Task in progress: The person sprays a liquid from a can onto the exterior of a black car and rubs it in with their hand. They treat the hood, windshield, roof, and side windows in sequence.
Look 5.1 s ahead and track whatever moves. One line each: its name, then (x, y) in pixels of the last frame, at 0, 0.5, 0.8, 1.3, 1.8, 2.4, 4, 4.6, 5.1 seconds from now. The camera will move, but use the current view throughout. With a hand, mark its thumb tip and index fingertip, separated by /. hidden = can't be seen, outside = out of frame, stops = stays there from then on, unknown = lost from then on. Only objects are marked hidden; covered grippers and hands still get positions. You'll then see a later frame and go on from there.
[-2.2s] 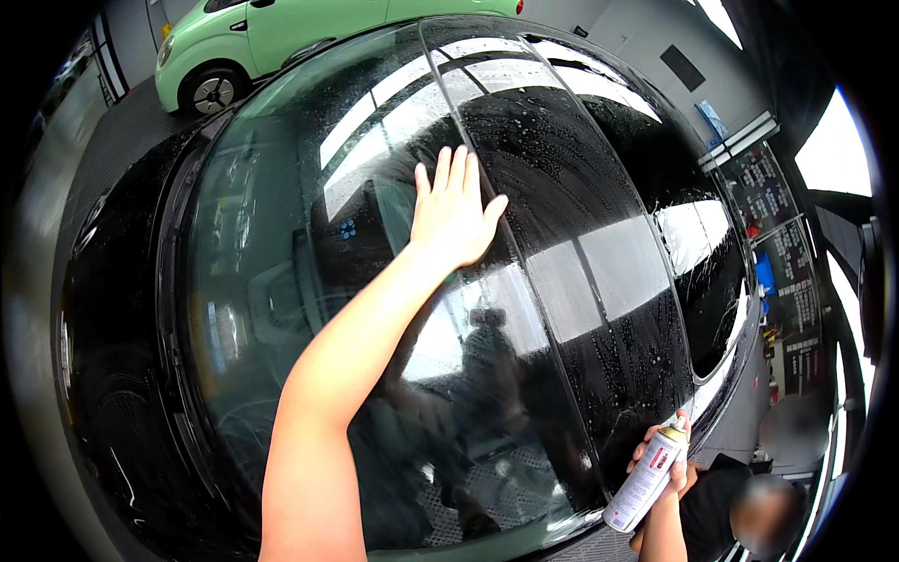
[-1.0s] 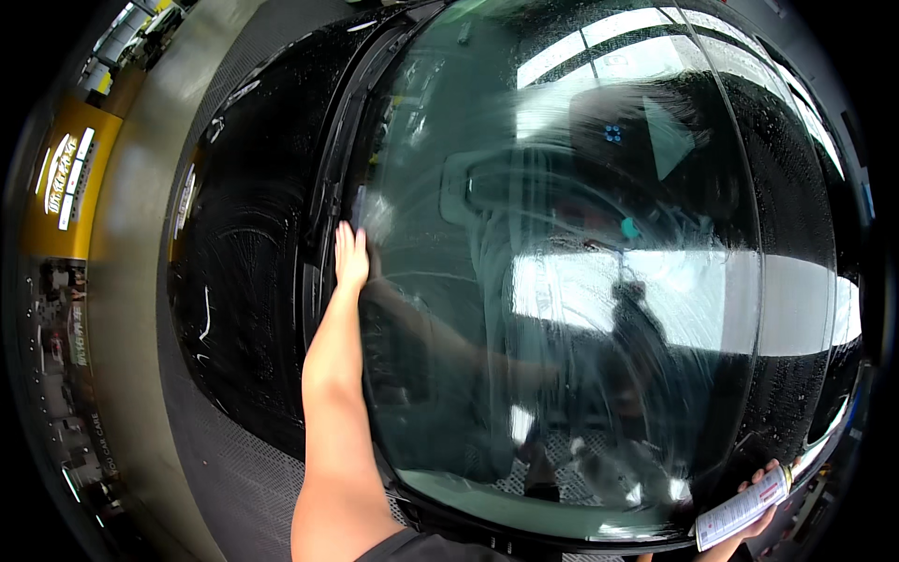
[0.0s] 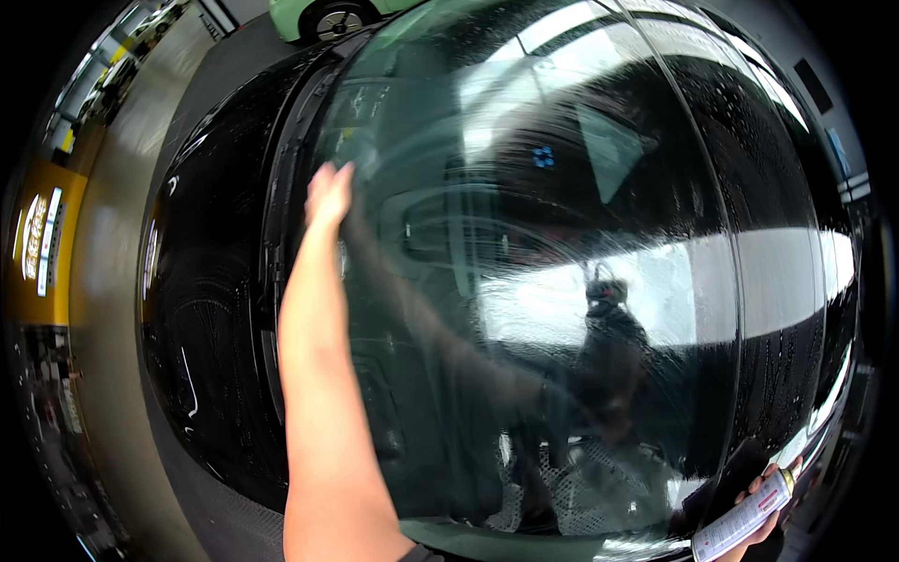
white spray can with gold top: (743, 517) (742, 510) (743, 510) (739, 505) (729, 546) (724, 546) (792, 518) (679, 551) (689, 552)
left hand: (344, 174)/(328, 176) (514, 187)/(483, 153) (574, 273)/(548, 209) (509, 317)/(481, 277) (349, 407)/(341, 414) (704, 315)/(707, 238) (759, 420)/(794, 374) (772, 397)/(791, 361) outside/(696, 561)
right hand: (774, 504)/(797, 452) (775, 503)/(795, 444) (774, 507)/(793, 444) (774, 499)/(794, 436) (762, 547)/(790, 477) (751, 546)/(778, 482) (799, 517)/(813, 448) (687, 555)/(713, 518) (694, 556)/(718, 526)

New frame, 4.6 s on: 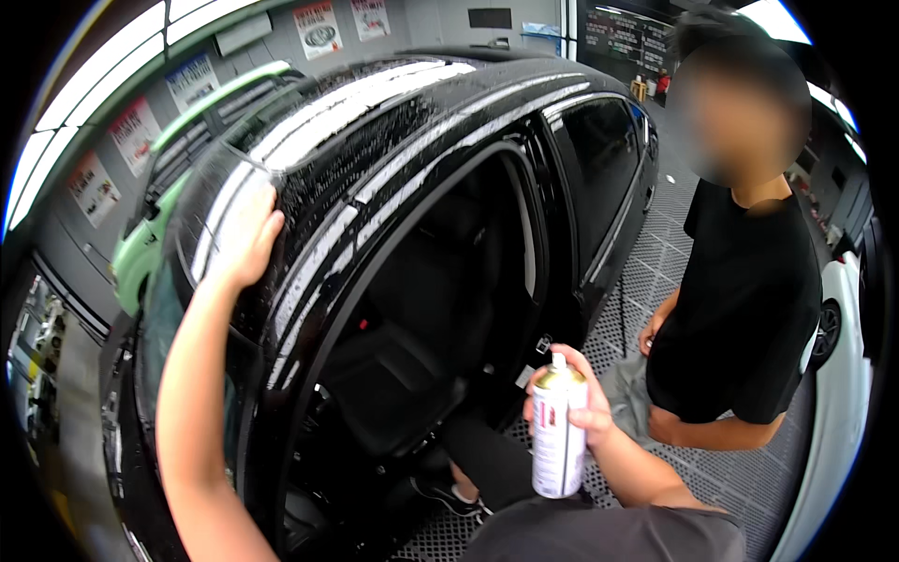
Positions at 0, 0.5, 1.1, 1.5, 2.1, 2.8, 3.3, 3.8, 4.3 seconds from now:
white spray can with gold top: (559, 429) (663, 401) (683, 392) (709, 410) (730, 378) (750, 363) (743, 313) (745, 260) (743, 225)
black car's driver door: hidden outside outside outside outside (725, 468) (721, 266) (674, 177) (674, 177)
left hand: (278, 220)/(271, 192) (196, 379)/(170, 348) outside outside outside (676, 535)/(653, 544) (636, 331)/(616, 329) (658, 187)/(649, 169) (655, 148)/(647, 133)
right hand: (580, 417)/(554, 340) (676, 394)/(660, 330) (680, 393)/(662, 343) (704, 415)/(690, 367) (720, 384)/(720, 345) (745, 370)/(737, 347) (743, 316)/(734, 293) (741, 259)/(743, 245) (747, 215)/(751, 214)

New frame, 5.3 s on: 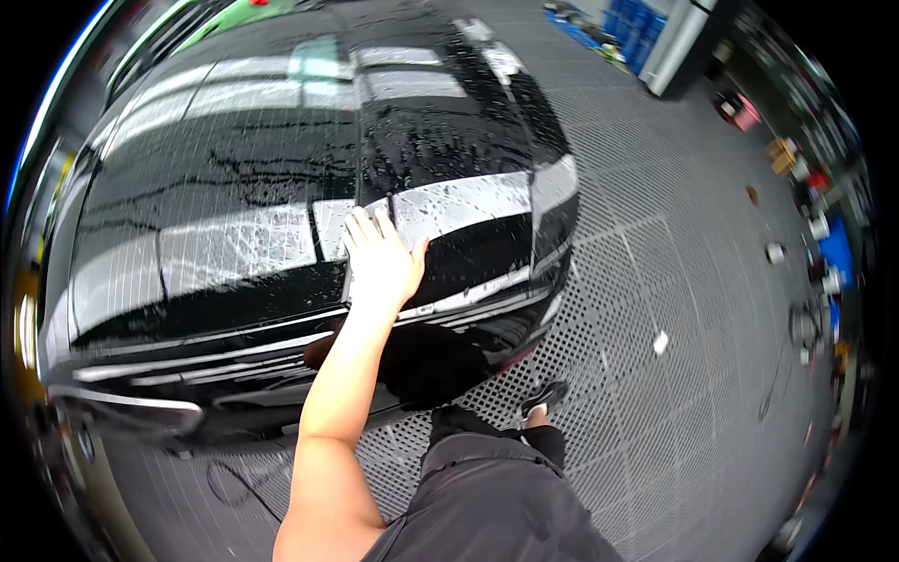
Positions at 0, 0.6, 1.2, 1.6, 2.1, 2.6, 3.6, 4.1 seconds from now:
white spray can with gold top: hidden (748, 226) hidden hidden hidden hidden hidden (213, 67)
left hand: (424, 238)/(378, 208) (387, 280)/(339, 283) (375, 84)/(342, 91) (355, 47)/(331, 56) (341, 20)/(321, 27) (304, 27)/(296, 29) (237, 38)/(244, 38) (203, 81)/(198, 81)
right hand: (573, 520)/(588, 515) (748, 204)/(754, 200) (669, 170)/(669, 170) (622, 85)/(624, 85) (532, 7)/(531, 4) (458, 7)/(456, 8) (311, 31)/(311, 32) (208, 71)/(200, 75)

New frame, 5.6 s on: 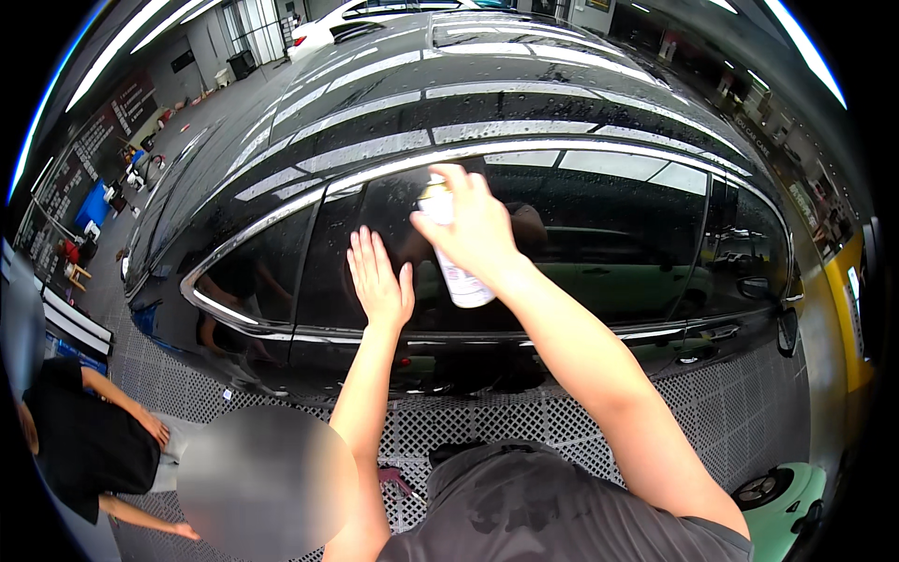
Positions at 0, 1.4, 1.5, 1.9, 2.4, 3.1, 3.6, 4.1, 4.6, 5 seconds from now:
white spray can with gold top: (455, 250) (635, 393) (638, 402) (636, 412) (662, 386) (682, 380) (690, 383) (688, 391) (688, 397) (687, 378)
left hand: (410, 264)/(375, 232) (415, 283)/(361, 288) (417, 252)/(361, 255) (527, 156)/(459, 156) (581, 219)/(577, 164) (671, 244)/(687, 204) (666, 230)/(679, 184) (681, 235)/(683, 188) (649, 286)/(661, 246) (639, 305)/(651, 271)
right hand: (423, 219)/(441, 171) (637, 370)/(662, 342) (638, 379)/(664, 351) (635, 394)/(662, 368) (659, 375)/(679, 349) (673, 371)/(696, 347) (682, 374)/(704, 349) (679, 383)/(700, 357) (680, 390)/(701, 368) (674, 381)/(698, 354)

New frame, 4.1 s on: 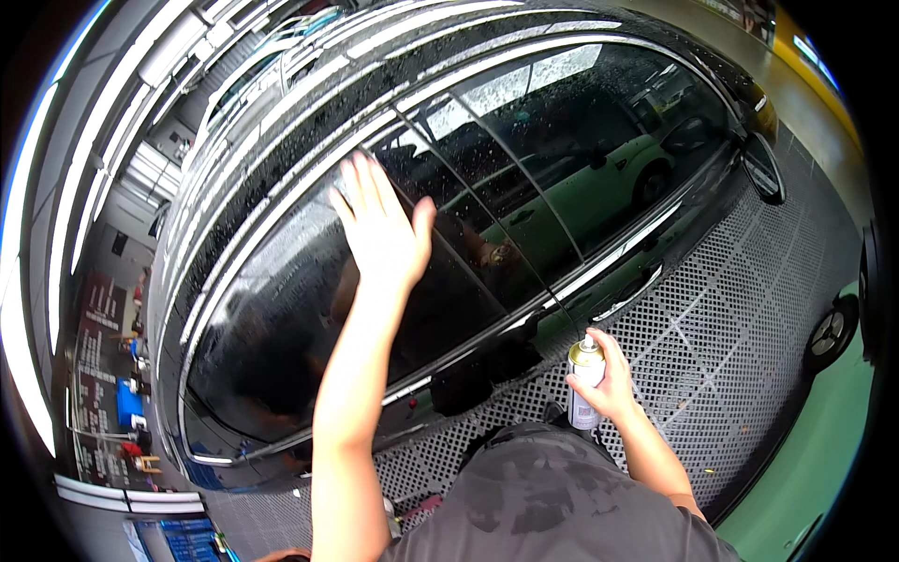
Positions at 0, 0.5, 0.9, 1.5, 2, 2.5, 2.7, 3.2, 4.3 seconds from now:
white spray can with gold top: (586, 385) (599, 384) (570, 375) (560, 416) (478, 364) (355, 376) (467, 348) (592, 348) (452, 390)
left hand: (437, 216)/(379, 172) (452, 294)/(432, 241) (471, 309)/(459, 264) (315, 447)/(317, 419) (416, 294)/(373, 259) (265, 406)/(250, 421) (302, 323)/(259, 337) (315, 343)/(271, 352) (260, 399)/(230, 406)
right hand: (568, 380)/(590, 331) (585, 379)/(609, 335) (553, 384)/(574, 336) (550, 413)/(576, 365) (464, 354)/(472, 304) (345, 376)/(330, 335) (453, 337)/(450, 291) (582, 332)/(592, 284) (436, 378)/(438, 326)

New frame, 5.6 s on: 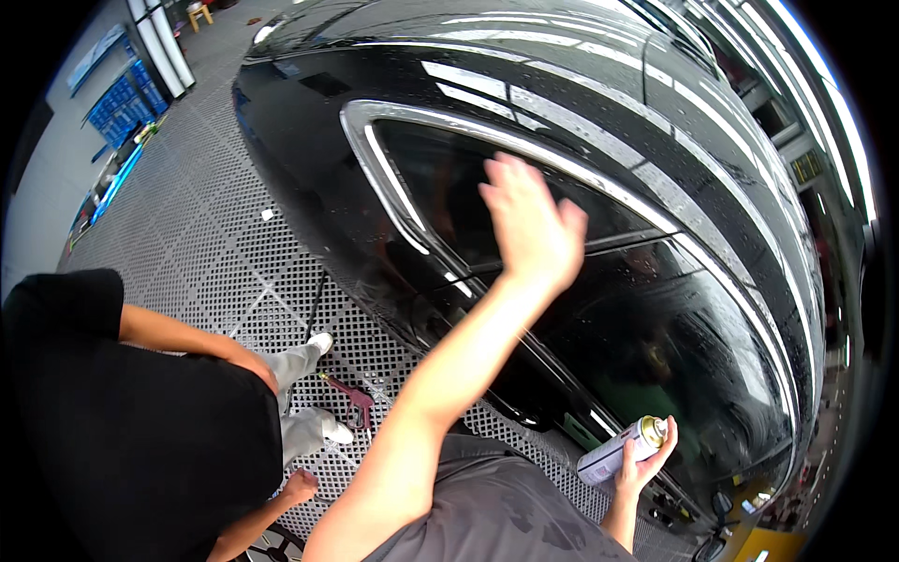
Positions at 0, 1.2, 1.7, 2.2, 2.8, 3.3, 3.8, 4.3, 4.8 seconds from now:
white spray can with gold top: (621, 451) (634, 515) outside (686, 543) (747, 505) (726, 527) (737, 508) (752, 504) (747, 518)
left hand: (566, 207)/(516, 167) (663, 319)/(666, 264) (740, 461)/(766, 456) (701, 476)/(724, 472) (784, 437)/(805, 423) (766, 432)/(786, 420) (681, 489)/(698, 477) (740, 469)/(755, 455) (748, 469)/(762, 456)
right hand: (627, 439)/(671, 417) (627, 504)/(665, 497) outside (679, 540)/(701, 535) (751, 494)/(769, 487) (723, 524)/(742, 511) (739, 502)/(758, 489) (756, 495)/(775, 483) (748, 510)/(767, 498)

